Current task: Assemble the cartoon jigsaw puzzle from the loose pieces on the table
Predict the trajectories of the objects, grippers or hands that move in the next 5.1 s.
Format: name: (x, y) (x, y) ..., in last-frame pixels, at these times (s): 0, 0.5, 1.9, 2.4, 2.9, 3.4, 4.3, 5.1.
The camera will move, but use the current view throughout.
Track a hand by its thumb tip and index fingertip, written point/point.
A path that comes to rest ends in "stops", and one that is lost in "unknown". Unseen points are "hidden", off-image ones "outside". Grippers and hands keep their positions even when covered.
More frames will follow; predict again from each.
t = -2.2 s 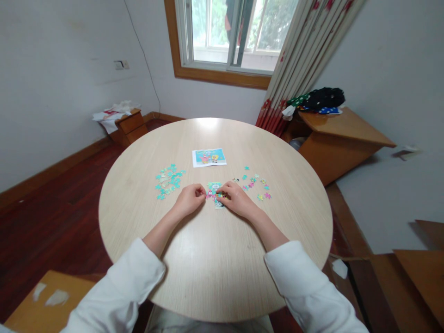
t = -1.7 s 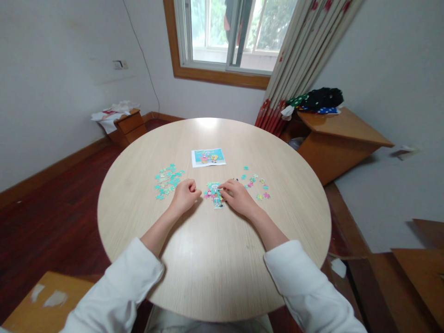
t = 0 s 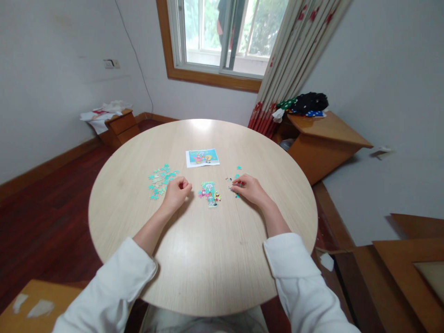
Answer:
white patterned puzzle piece: (230, 188) (230, 188) (226, 185) (207, 189) (206, 190) (203, 189) (204, 200) (202, 203)
left hand: (189, 186)/(183, 191) (188, 187)/(183, 191) (195, 186)/(190, 187) (208, 193)/(207, 186) (207, 193)/(208, 189) (203, 192)/(202, 189) (205, 206)/(201, 203) (202, 208)/(200, 204)
right hand: (232, 187)/(232, 185) (232, 189)/(232, 189) (228, 186)/(227, 187) (209, 191)/(207, 186) (206, 191)/(204, 188) (210, 187)/(208, 186) (216, 190)/(211, 190) (215, 193)/(210, 193)

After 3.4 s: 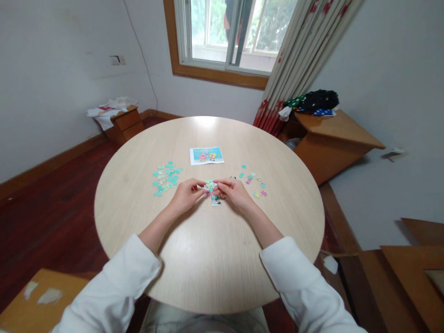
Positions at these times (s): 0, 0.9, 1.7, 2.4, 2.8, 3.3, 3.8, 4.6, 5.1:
white patterned puzzle piece: (207, 187) (208, 198) (206, 201) (206, 203) (207, 202) (207, 200) (205, 190) stops
left hand: (207, 190)/(207, 187) (209, 204)/(205, 201) (206, 206)/(204, 203) (207, 207)/(205, 203) (207, 206)/(204, 202) (207, 204)/(203, 201) (204, 193)/(202, 191) stops
right hand: (215, 185)/(212, 184) (220, 188)/(215, 189) (219, 192)/(214, 192) (225, 190)/(218, 188) (226, 190)/(219, 190) (226, 191)/(221, 192) (265, 178)/(260, 175) (250, 178)/(245, 177) (239, 182)/(234, 178)

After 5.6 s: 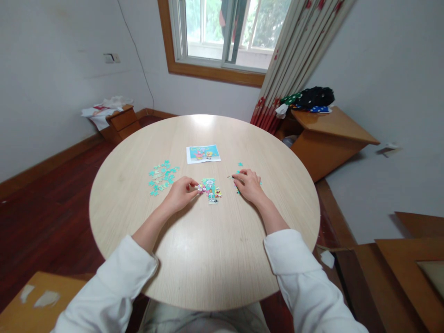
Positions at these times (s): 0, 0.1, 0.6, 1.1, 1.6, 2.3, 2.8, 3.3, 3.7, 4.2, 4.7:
black and white puzzle piece: (230, 177) (229, 177) (226, 179) (227, 180) (228, 177) (230, 171) (219, 177) (208, 184) (203, 188) stops
right hand: (235, 181)/(231, 178) (235, 180)/(231, 178) (230, 182)/(228, 180) (230, 181)/(229, 182) (231, 178)/(229, 182) (230, 172)/(231, 177) (219, 179)/(221, 183) (210, 187)/(208, 190) (205, 191)/(202, 191) (205, 191)/(201, 191) (210, 187)/(207, 189)

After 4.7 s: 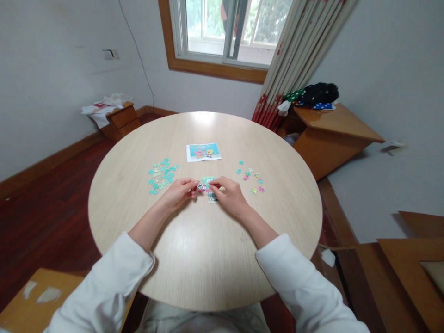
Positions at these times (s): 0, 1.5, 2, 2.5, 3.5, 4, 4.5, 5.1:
white patterned puzzle piece: (199, 187) (193, 183) (193, 185) (195, 187) (190, 181) (189, 182) (188, 183) (186, 187)
black and white puzzle piece: (201, 187) (194, 182) (195, 184) (197, 187) (191, 180) (190, 181) (189, 181) (190, 185)
pink puzzle piece: (246, 178) (246, 178) (246, 178) (246, 178) (246, 178) (244, 178) (245, 177) (233, 175)
left hand: (202, 184)/(196, 189) (195, 180)/(187, 184) (196, 181)/(190, 183) (197, 184)/(194, 181) (191, 179)/(192, 178) (191, 177)/(188, 177) stops
right hand: (211, 186)/(207, 188) (257, 176)/(258, 175) (255, 176)/(256, 173) (250, 172)/(248, 173) (253, 173)/(249, 172) (243, 180)/(246, 177) (246, 177)/(245, 178) (235, 174)/(232, 177)

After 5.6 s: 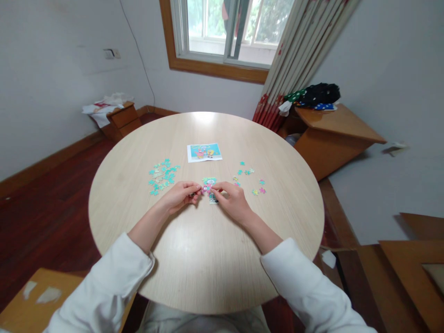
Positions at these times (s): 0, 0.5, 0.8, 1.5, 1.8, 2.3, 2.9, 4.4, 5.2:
left hand: (203, 188)/(200, 193) (207, 192)/(202, 197) (205, 191)/(199, 195) (208, 195)/(200, 200) (208, 194)/(200, 200) (207, 194)/(201, 200) (207, 193)/(201, 200) (196, 179)/(189, 183) (190, 190)/(197, 176)

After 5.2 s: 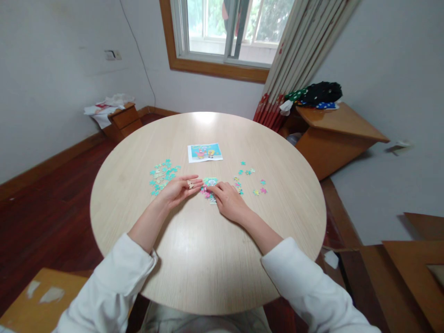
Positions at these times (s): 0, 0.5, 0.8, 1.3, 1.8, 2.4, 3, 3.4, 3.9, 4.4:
black and white puzzle piece: (192, 185) (188, 191) stops
left hand: (190, 191)/(198, 176) (191, 188)/(195, 185) stops
right hand: (215, 194)/(205, 189) (218, 191)/(214, 185) (217, 195)/(213, 186) (216, 195)/(213, 187) (216, 195)/(213, 186) (225, 187)/(219, 184) (231, 188)/(223, 192) stops

